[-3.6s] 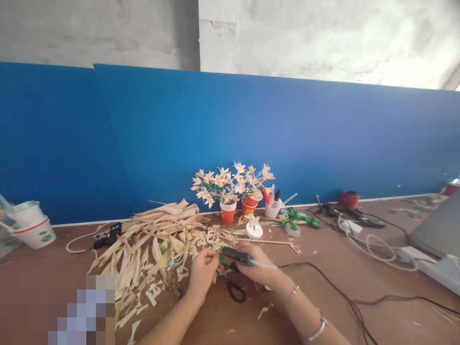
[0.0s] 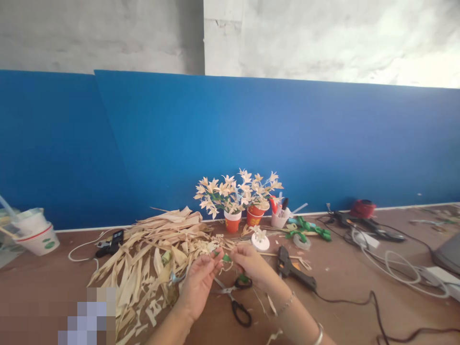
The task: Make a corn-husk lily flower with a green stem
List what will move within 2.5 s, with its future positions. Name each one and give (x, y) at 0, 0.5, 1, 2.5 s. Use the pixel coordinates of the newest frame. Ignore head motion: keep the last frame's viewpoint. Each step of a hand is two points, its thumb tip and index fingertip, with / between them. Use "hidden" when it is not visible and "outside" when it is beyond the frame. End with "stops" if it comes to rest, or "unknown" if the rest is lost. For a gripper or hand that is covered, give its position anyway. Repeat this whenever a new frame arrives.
green ribbon strip: (228, 260) (227, 271) (221, 262) (225, 269)
thin flower stem: (221, 255) (224, 256) (219, 261) (221, 265)
left hand: (214, 262)/(210, 264) (218, 265)/(215, 267) (219, 262)/(218, 266) (226, 266)/(222, 273)
right hand: (228, 254)/(232, 261) (228, 264)/(223, 262) (220, 263)/(225, 264) (219, 257)/(225, 262)

